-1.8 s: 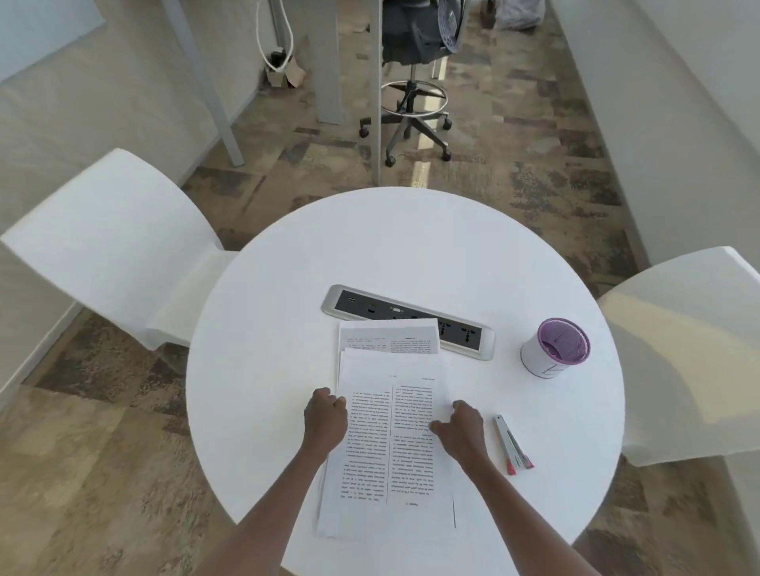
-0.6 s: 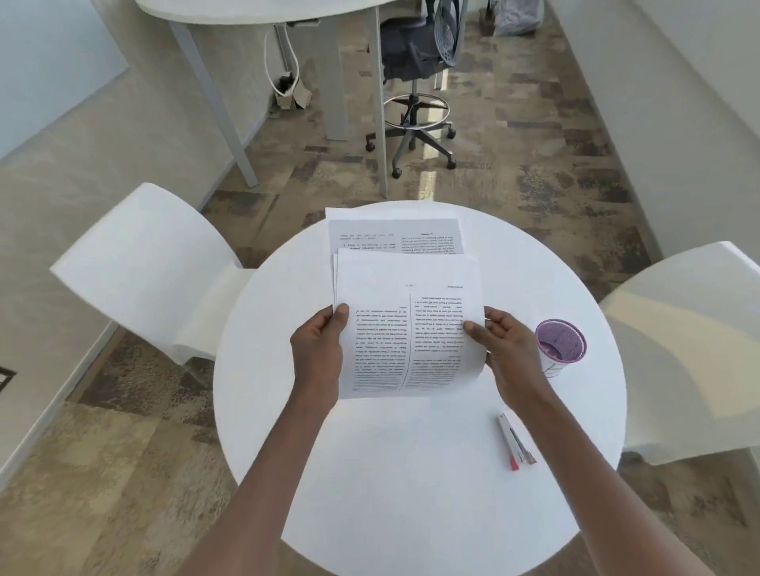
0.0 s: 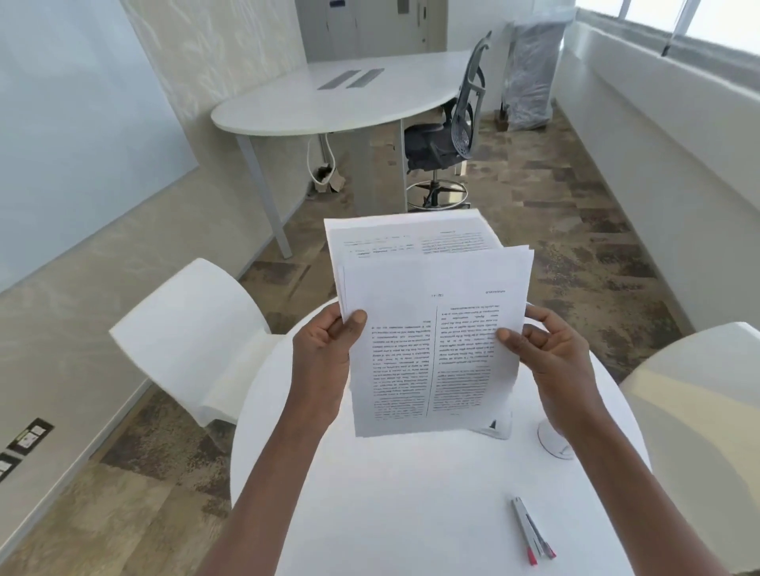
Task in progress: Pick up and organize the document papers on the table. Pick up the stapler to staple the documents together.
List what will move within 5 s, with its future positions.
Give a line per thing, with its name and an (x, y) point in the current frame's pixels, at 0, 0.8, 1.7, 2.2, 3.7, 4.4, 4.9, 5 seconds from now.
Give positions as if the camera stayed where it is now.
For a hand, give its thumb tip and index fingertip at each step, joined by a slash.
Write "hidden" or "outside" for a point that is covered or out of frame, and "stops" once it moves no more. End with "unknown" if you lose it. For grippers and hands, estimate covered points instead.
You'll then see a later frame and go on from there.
stack of printed papers: (430, 327) (418, 372) (418, 365) (398, 360) (417, 346) (438, 377) (444, 381) (446, 384)
small silver and pink stapler: (531, 530) (531, 530) (531, 530) (531, 530) (531, 530) (525, 525) (514, 498) (513, 483)
left hand: (365, 315)/(370, 301) (365, 374)/(360, 399) (363, 356)/(359, 338) (378, 347)/(379, 337) (405, 383)/(396, 365) (418, 410)/(417, 401) (423, 418)/(424, 411) (424, 418)/(423, 410)
right hand: (502, 332)/(507, 307) (464, 367)/(460, 353) (468, 344)/(471, 344) (398, 327)/(399, 339) (442, 365)/(433, 377) (522, 523)/(529, 512) (510, 490)/(514, 495) (506, 474)/(507, 474)

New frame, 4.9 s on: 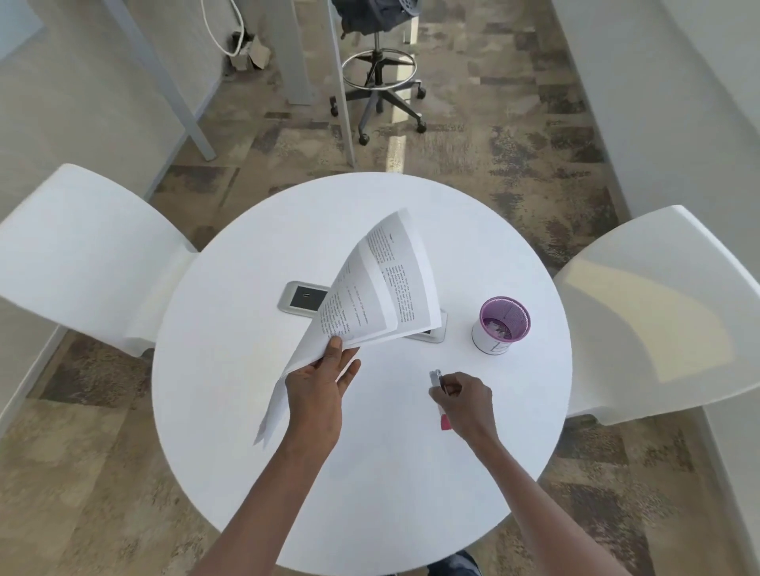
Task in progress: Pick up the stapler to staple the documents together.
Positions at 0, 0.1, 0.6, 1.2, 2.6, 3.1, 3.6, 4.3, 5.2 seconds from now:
stack of printed papers: (359, 299) (360, 303) (350, 267) (301, 200) (235, 242) (276, 224) (288, 199) (294, 190) (322, 188)
small silver and pink stapler: (441, 400) (437, 390) (398, 343) (359, 348) (319, 372) (324, 381) (352, 363) (356, 361) (388, 359)
left hand: (338, 341)/(340, 333) (338, 342)/(339, 332) (327, 316)/(329, 297) (297, 306)/(271, 252) (290, 293)/(283, 275) (286, 286)/(299, 281) (280, 282)/(259, 248) (296, 298)/(265, 251) (338, 294)/(298, 247)
right hand: (437, 393)/(440, 398) (431, 382)/(432, 382) (394, 349)/(378, 337) (364, 338)/(352, 296) (353, 351)/(317, 299) (345, 355)/(333, 316) (372, 336)/(365, 282) (379, 327)/(376, 291) (399, 320)/(405, 267)

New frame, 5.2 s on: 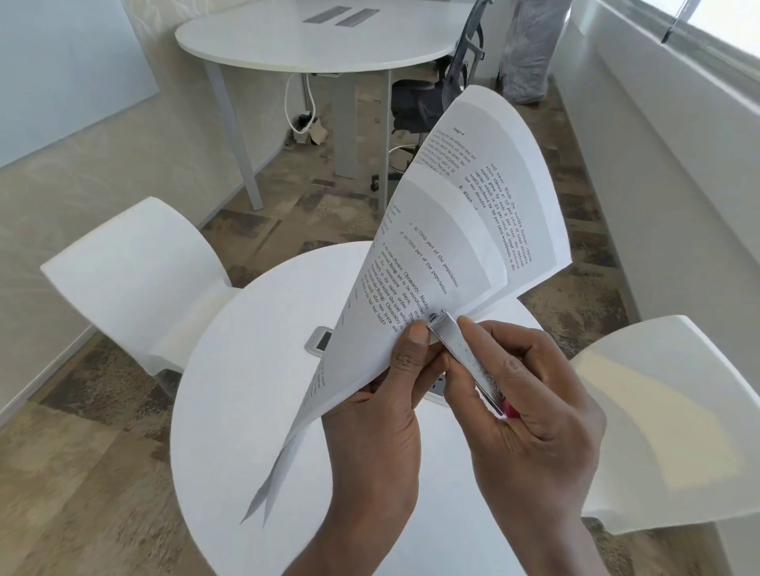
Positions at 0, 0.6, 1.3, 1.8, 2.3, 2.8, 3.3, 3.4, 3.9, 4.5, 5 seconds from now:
stack of printed papers: (422, 259) (414, 256) (391, 264) (403, 264) (416, 263) (423, 254) (429, 250) (413, 265) (389, 343) (471, 237) (462, 239)
small silver and pink stapler: (471, 362) (472, 342) (456, 359) (466, 350) (496, 325) (489, 291) (473, 289) (468, 281) (429, 299) (467, 303) (467, 303)
left hand: (423, 328)/(393, 294) (413, 322)/(395, 289) (394, 325)/(368, 286) (392, 312)/(386, 284) (393, 299)/(389, 272) (406, 335)/(425, 336) (399, 289)/(391, 258) (387, 284)/(382, 255) (364, 266)/(373, 267) (395, 259)/(415, 240) (402, 259)/(424, 244)
right hand: (455, 356)/(466, 319) (447, 345)/(455, 315) (445, 342)/(425, 337) (457, 327)/(439, 325) (453, 287)/(457, 313) (436, 266)/(443, 267) (420, 271)/(422, 269) (415, 267)/(416, 270) (410, 298)/(415, 284) (447, 305)/(447, 264) (448, 303)/(448, 263)

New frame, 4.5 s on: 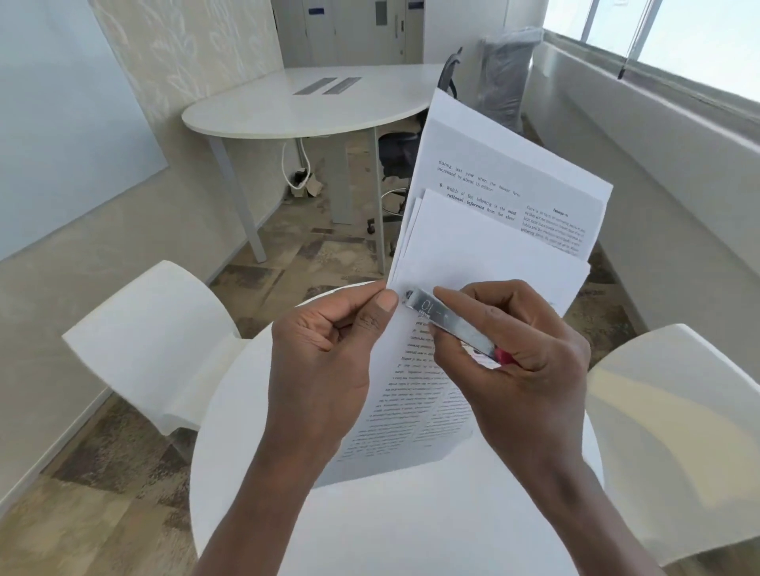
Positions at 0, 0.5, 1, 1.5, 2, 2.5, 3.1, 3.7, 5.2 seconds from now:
stack of printed papers: (451, 271) (445, 273) (419, 360) (397, 389) (401, 383) (400, 430) (362, 464) (368, 465) (362, 473)
small silver and pink stapler: (457, 325) (457, 325) (456, 326) (425, 350) (393, 416) (406, 480) (404, 503) (405, 516) (425, 505)
left hand: (392, 295)/(407, 278) (397, 294)/(415, 280) (398, 299)/(417, 292) (392, 321)/(400, 321) (385, 387)/(389, 402) (408, 451)/(411, 466) (407, 478)/(410, 488) (411, 486)/(409, 500) (403, 483)/(400, 482)
right hand: (441, 329)/(436, 294) (442, 327)/(437, 293) (439, 333)/(435, 293) (407, 351)/(409, 329) (379, 417)/(379, 421) (396, 475)/(398, 461) (391, 507)/(391, 491) (397, 516)/(393, 510) (408, 490)/(418, 497)

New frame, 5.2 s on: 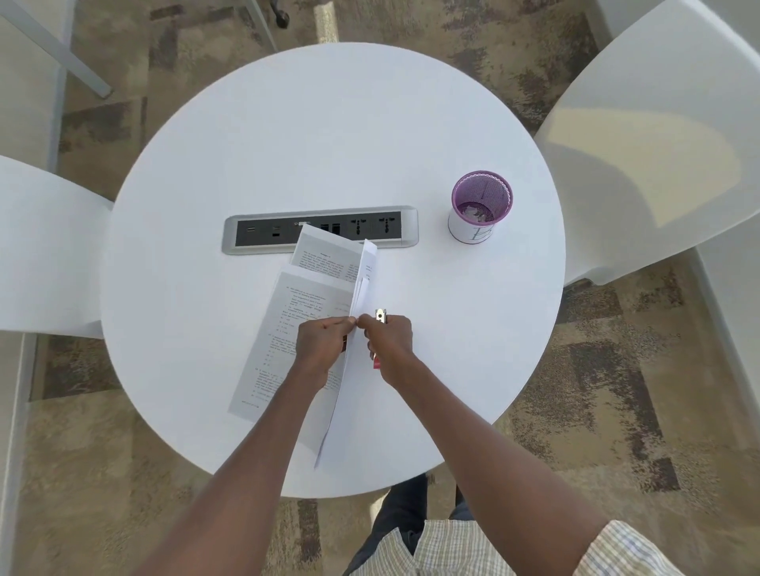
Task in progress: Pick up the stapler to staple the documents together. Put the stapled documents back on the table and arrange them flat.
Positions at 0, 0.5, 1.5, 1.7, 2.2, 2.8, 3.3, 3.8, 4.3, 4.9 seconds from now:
stack of printed papers: (303, 327) (305, 328) (309, 327) (301, 328) (289, 323) (269, 293) (237, 283) (256, 333) (276, 351) (278, 350)
small silver and pink stapler: (379, 335) (376, 332) (373, 319) (370, 317) (392, 313) (418, 296) (432, 307) stops
left hand: (352, 320)/(350, 318) (348, 320)/(357, 333) (351, 322)/(360, 334) (345, 319)/(355, 330) (327, 313)/(331, 331) (246, 310)/(251, 316) (133, 302)/(151, 298) (206, 332)/(194, 318) (244, 357)/(219, 348) (307, 363)/(272, 340)
right hand: (359, 324)/(371, 328) (364, 323)/(371, 334) (356, 312)/(379, 325) (353, 317)/(367, 329) (391, 323)/(400, 323) (422, 303)/(429, 298) (286, 324)/(287, 303) (316, 335)/(316, 330) (336, 343)/(339, 348) (378, 333)/(391, 341)

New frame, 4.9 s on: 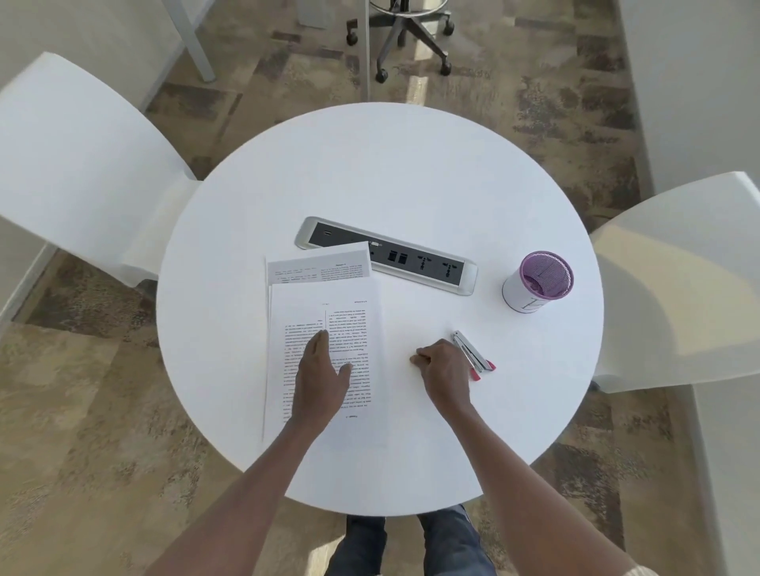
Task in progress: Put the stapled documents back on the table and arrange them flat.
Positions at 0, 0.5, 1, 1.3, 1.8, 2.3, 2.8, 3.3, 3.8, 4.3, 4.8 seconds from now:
left hand: (347, 367)/(322, 335) (363, 350)/(346, 324) (445, 292)/(428, 260) (473, 282)/(454, 246) (475, 283)/(459, 250) (399, 309)/(383, 288) (305, 368)/(256, 345) (308, 356)/(265, 358) (318, 359)/(268, 352) stops
right hand: (419, 361)/(428, 373) (429, 352)/(429, 365) (539, 295)/(531, 308) (568, 279)/(561, 285) (575, 281)/(565, 276) (493, 313)/(484, 297) (385, 356)/(397, 351) (373, 356)/(391, 349) (374, 360)/(389, 353) (371, 356)/(388, 342) (369, 350)/(375, 343)

